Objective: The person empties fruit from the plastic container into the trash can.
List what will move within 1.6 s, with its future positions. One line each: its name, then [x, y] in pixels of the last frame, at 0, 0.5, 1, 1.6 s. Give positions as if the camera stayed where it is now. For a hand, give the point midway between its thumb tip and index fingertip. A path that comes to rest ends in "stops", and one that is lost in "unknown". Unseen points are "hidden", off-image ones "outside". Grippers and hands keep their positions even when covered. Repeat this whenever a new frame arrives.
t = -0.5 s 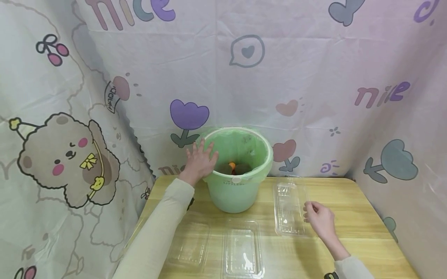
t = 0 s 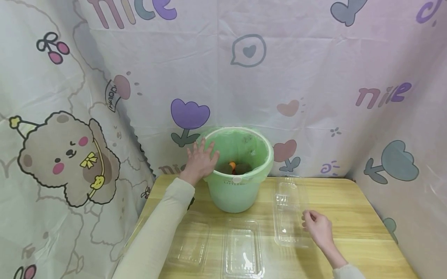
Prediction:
clear plastic container: [290, 220] [290, 232] [288, 237] [287, 240]
right hand: [302, 215] [301, 224] [301, 228] [300, 232]

